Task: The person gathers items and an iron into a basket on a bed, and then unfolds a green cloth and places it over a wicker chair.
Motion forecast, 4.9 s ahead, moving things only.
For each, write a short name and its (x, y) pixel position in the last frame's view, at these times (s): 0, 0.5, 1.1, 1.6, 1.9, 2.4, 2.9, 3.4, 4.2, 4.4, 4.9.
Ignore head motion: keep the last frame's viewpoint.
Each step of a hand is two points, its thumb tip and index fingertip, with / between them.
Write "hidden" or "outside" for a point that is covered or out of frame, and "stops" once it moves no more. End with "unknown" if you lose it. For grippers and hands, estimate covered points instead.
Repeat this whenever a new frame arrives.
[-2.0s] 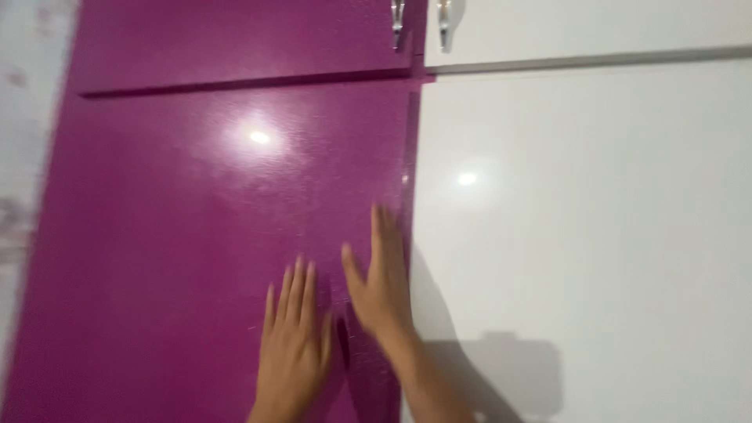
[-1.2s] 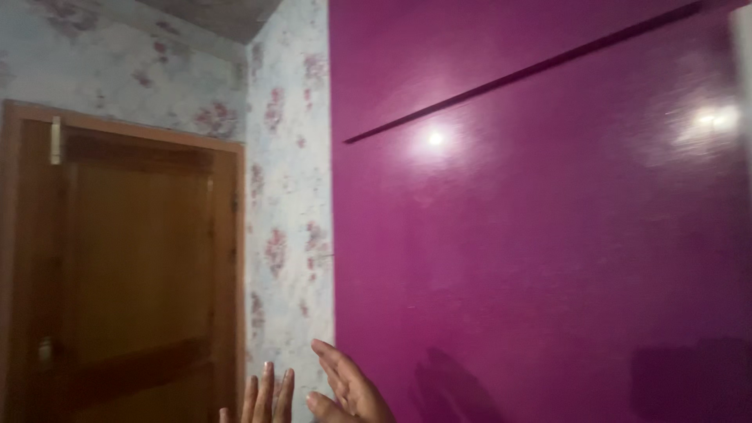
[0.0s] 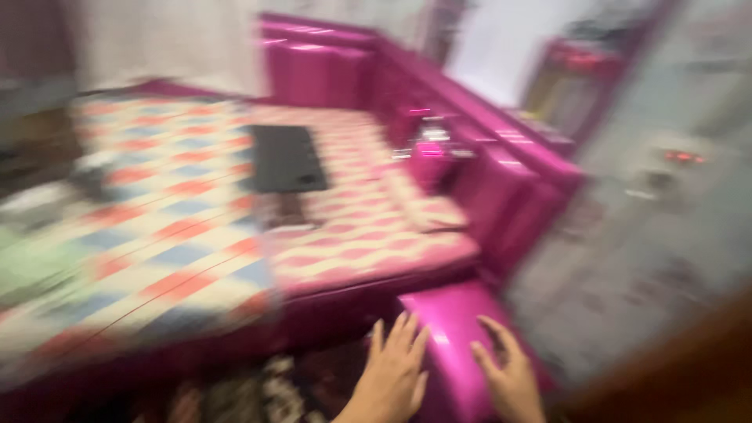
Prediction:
brown wicker basket: hidden (62, 133) (62, 133) (62, 133) (62, 133) (62, 133) (62, 133) (62, 133) (62, 133) (61, 128) (72, 149)
small grey-blue bin with white lid: hidden (101, 169) (101, 169) (101, 169) (101, 169) (101, 169) (101, 169) (101, 169) (118, 180) (117, 179) (104, 176)
left hand: (423, 380)/(422, 329) (286, 249)/(277, 216) (59, 233)/(32, 206) outside outside outside outside outside outside/(14, 97) (9, 98)/(25, 94) (49, 117)/(68, 112)
right hand: (475, 346)/(482, 319) (325, 253)/(326, 230) (148, 193)/(144, 179) outside outside outside outside outside (110, 179)/(114, 189) (112, 178)/(116, 185) (90, 177)/(100, 183)

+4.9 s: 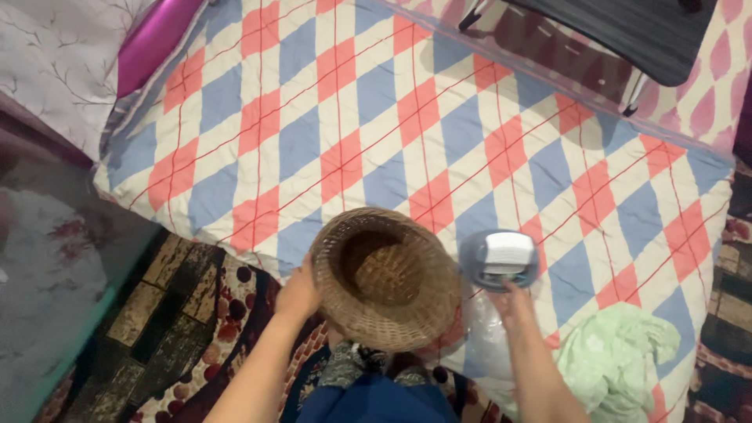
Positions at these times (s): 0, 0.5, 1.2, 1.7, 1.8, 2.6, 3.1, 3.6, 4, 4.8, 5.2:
brown wicker basket: (385, 278) (366, 281) (378, 280) stops
small grey-blue bin with white lid: (499, 261) (439, 283) (344, 269) (349, 267) (349, 264) (347, 258) (361, 263) (385, 276) (397, 369) stops
clear printed plastic bag: (485, 337) (485, 337) (485, 337) (485, 337) (485, 337) (485, 337) (485, 337) (491, 306) (505, 254) (541, 243) (582, 261)
left hand: (321, 287)/(300, 256) (337, 250)/(336, 232) (344, 303)/(356, 272) (346, 300)/(354, 274) (347, 299)/(355, 273) (339, 292)/(350, 276) (337, 299)/(356, 264) (369, 282)/(369, 251) (498, 225)/(483, 194) (527, 163)/(509, 151) (525, 170)/(496, 145)
right hand: (503, 278)/(505, 271) (473, 320)/(467, 318) (372, 282)/(374, 270) (386, 266)/(385, 248) (381, 268)/(385, 252) (373, 273)/(376, 264) (378, 282)/(376, 268) (516, 311)/(518, 315) (551, 250)/(542, 243) (550, 286)/(575, 263) (751, 313)/(671, 270)

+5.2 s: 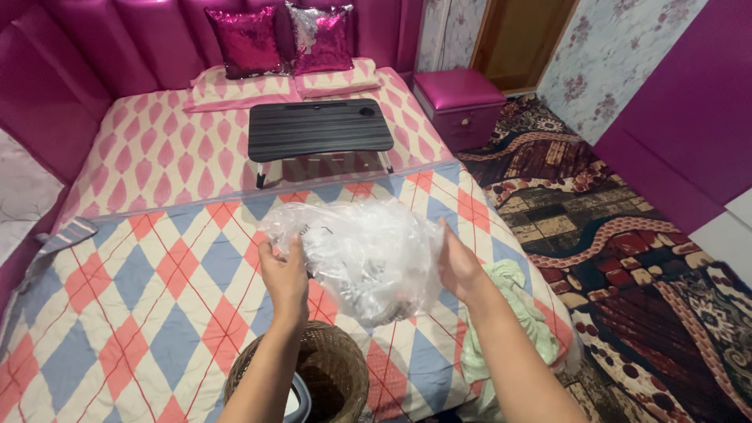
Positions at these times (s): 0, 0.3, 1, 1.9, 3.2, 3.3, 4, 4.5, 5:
clear printed plastic bag: (362, 258) (349, 255) (357, 297) (352, 297) (371, 302) (384, 313) (370, 316) (384, 310) (346, 264)
left hand: (296, 237)/(279, 236) (299, 244)/(280, 240) (336, 261)/(318, 248) (331, 265)/(311, 251) (368, 273)/(329, 233) (363, 274)/(335, 250) (373, 288)/(359, 255) (351, 275)/(351, 270) (292, 256)/(301, 260)
right hand: (442, 224)/(414, 232) (415, 240)/(415, 231) (504, 239)/(491, 162) (445, 245)/(447, 194) (394, 248)/(383, 255) (400, 253)/(385, 260) (392, 282)/(385, 265) (426, 263)/(414, 260) (433, 259)/(410, 249)

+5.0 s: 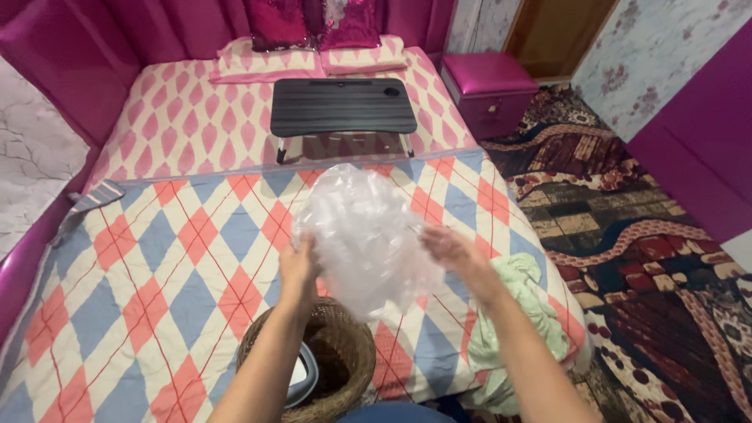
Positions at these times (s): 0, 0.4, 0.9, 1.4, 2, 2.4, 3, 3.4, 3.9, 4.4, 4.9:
clear printed plastic bag: (362, 241) (392, 278) (350, 260) (400, 285) (379, 322) (404, 209) (426, 292) (474, 122) (433, 298) (459, 238) (466, 244)
left hand: (309, 229)/(317, 235) (344, 249)/(303, 206) (318, 185)/(327, 163) (322, 293)/(328, 293) (297, 341)/(298, 322) (288, 185)/(295, 163) (334, 245)/(338, 251) (307, 99)/(305, 89) (383, 275)/(386, 264) (335, 199)/(286, 164) (337, 245)/(363, 225)
right hand: (451, 242)/(428, 231) (409, 246)/(408, 230) (437, 218)/(439, 215) (439, 351)/(438, 348) (452, 330)/(451, 316) (536, 185)/(520, 171) (553, 311)/(546, 305) (693, 177)/(680, 156) (455, 337)/(468, 279) (501, 207)/(482, 197) (583, 156)/(553, 160)

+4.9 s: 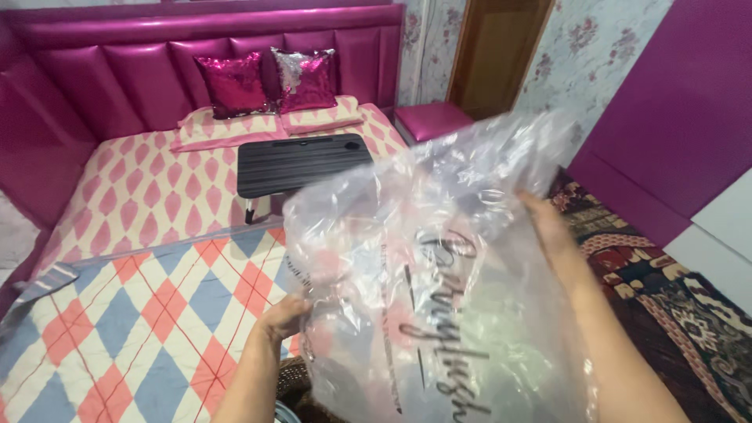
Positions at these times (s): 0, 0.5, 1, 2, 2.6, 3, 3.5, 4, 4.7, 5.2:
clear printed plastic bag: (435, 282) (388, 333) (391, 338) (364, 319) (338, 339) (364, 332) (342, 349) (376, 315) (344, 259) (370, 283)
left hand: (313, 300)/(336, 276) (308, 303)/(310, 295) (291, 294)/(279, 279) (248, 287)/(246, 264) (359, 280)/(390, 271) (328, 260)/(361, 250) (327, 295)/(346, 266) (188, 311)/(198, 298) (368, 192)/(353, 169) (369, 270)/(326, 186)
right hand: (520, 192)/(497, 197) (472, 293)/(458, 293) (490, 280)/(489, 275) (481, 293)/(482, 273) (412, 313)/(377, 271) (435, 273)/(391, 227) (428, 270)/(420, 265) (547, 273)/(531, 267) (366, 222)/(362, 182) (366, 220)/(376, 210)

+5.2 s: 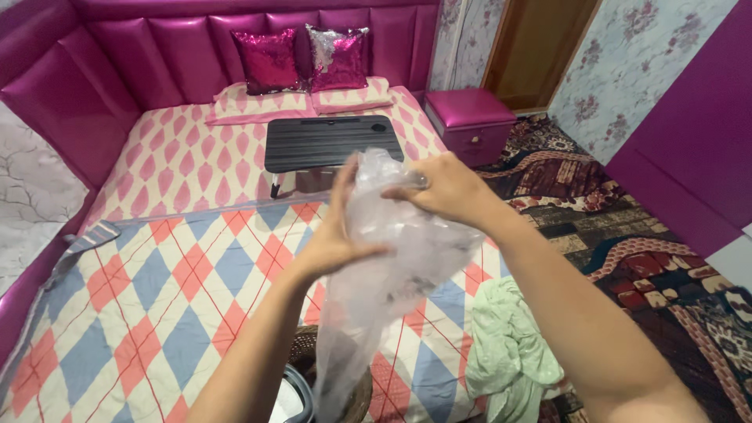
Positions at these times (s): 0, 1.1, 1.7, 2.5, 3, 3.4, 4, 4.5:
small grey-blue bin with white lid: (291, 398) (291, 398) hidden hidden hidden (301, 410) (390, 315) (412, 353)
clear printed plastic bag: (385, 261) (335, 271) (333, 363) (261, 346) (232, 417) outside (292, 384) (314, 368)
left hand: (386, 248)/(350, 162) (307, 260)/(322, 251) (311, 287)/(328, 288) (214, 370)/(235, 359) outside outside (240, 399)/(250, 393) (278, 371)/(285, 367)
right hand: (387, 199)/(397, 190) (410, 352)/(390, 322) (385, 338)/(369, 316) (326, 303)/(306, 325) (301, 397)/(294, 406) (322, 408)/(327, 393) (418, 330)/(416, 325) (430, 364)/(439, 359)

